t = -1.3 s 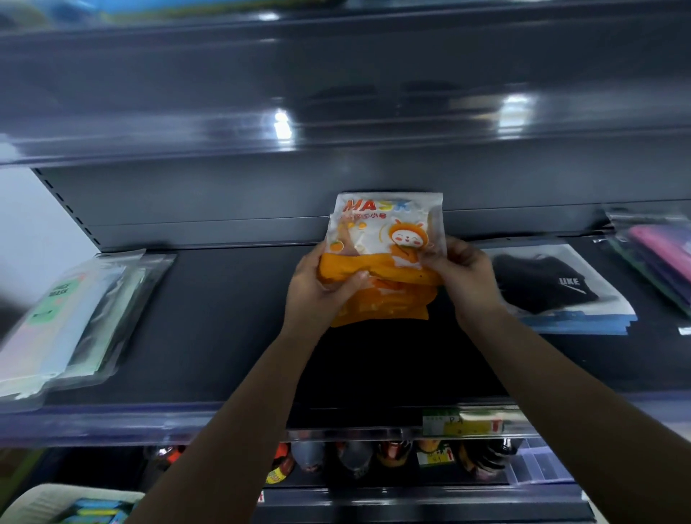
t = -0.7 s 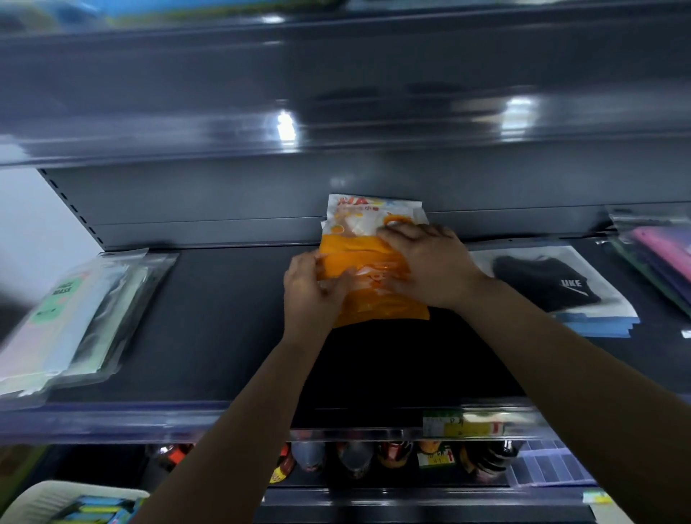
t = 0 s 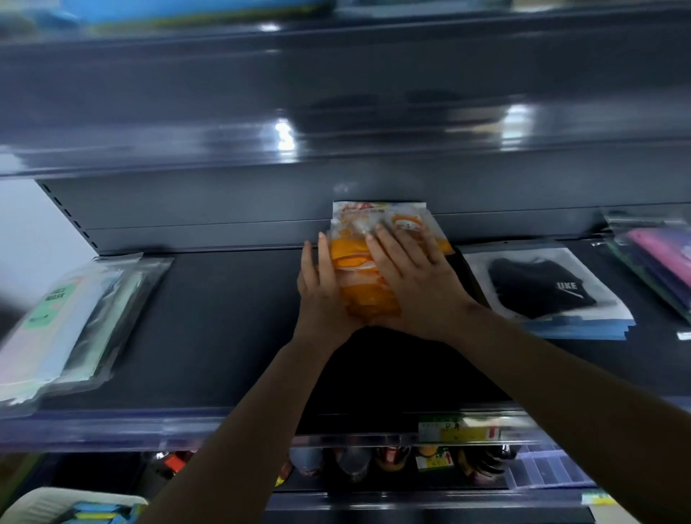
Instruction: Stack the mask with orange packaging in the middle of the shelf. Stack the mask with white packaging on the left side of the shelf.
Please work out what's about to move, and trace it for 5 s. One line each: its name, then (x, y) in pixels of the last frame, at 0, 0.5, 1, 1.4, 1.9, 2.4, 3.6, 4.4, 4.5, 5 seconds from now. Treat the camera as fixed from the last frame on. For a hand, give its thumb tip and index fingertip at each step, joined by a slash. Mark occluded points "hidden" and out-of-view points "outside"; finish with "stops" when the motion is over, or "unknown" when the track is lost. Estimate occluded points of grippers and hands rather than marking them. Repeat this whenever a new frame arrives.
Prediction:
stack of orange mask packets: (378, 259) (376, 255) (377, 254) (378, 249) (378, 251) (381, 258) (364, 260) (364, 264) (363, 262) (364, 254)
left hand: (395, 308)/(321, 235) (384, 289)/(338, 249) (367, 300)/(327, 252) (341, 249)/(334, 243) (323, 262)/(327, 252) (322, 219)/(347, 238) (343, 227)/(351, 240) (315, 217)/(340, 231) (315, 221)/(334, 234) (275, 278)/(259, 240)
right hand: (367, 314)/(379, 241) (375, 293)/(388, 234) (373, 307)/(381, 244) (386, 284)/(379, 247) (383, 300)/(379, 251) (408, 229)/(417, 237) (411, 207)/(381, 236) (402, 219)/(390, 228) (403, 219)/(391, 227) (323, 273)/(322, 241)

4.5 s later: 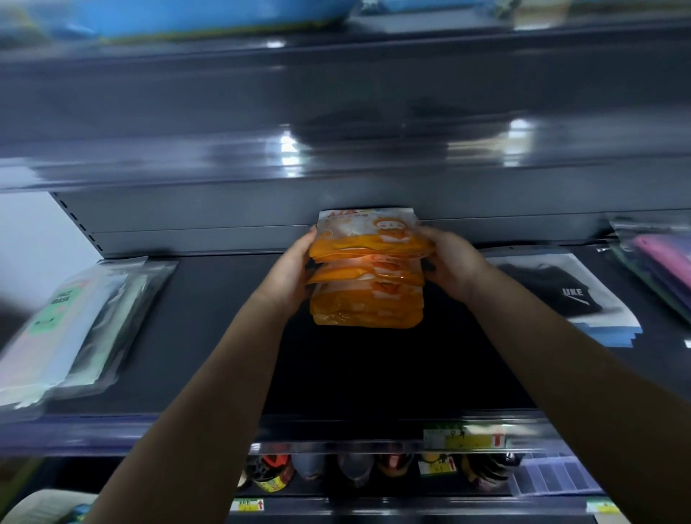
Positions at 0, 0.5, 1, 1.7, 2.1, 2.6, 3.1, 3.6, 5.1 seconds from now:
stack of white face mask packets: (74, 330) (74, 330) (74, 330) (102, 323) (120, 314) (124, 288) (149, 271) (163, 267) (202, 300)
left hand: (320, 226)/(339, 239) (280, 284)/(264, 245) (143, 344)/(125, 302) (38, 343)/(23, 324) (54, 342)/(45, 314) (43, 319)/(64, 297) (87, 329)/(64, 270) (111, 332)/(59, 268) (140, 288)/(135, 259)
right hand: (407, 225)/(396, 233) (328, 279)/(328, 247) (183, 354)/(193, 311) (70, 338)/(119, 309) (82, 320)/(137, 315) (102, 329)/(134, 292) (127, 334)/(166, 261) (136, 339)/(181, 267) (193, 284)/(218, 262)

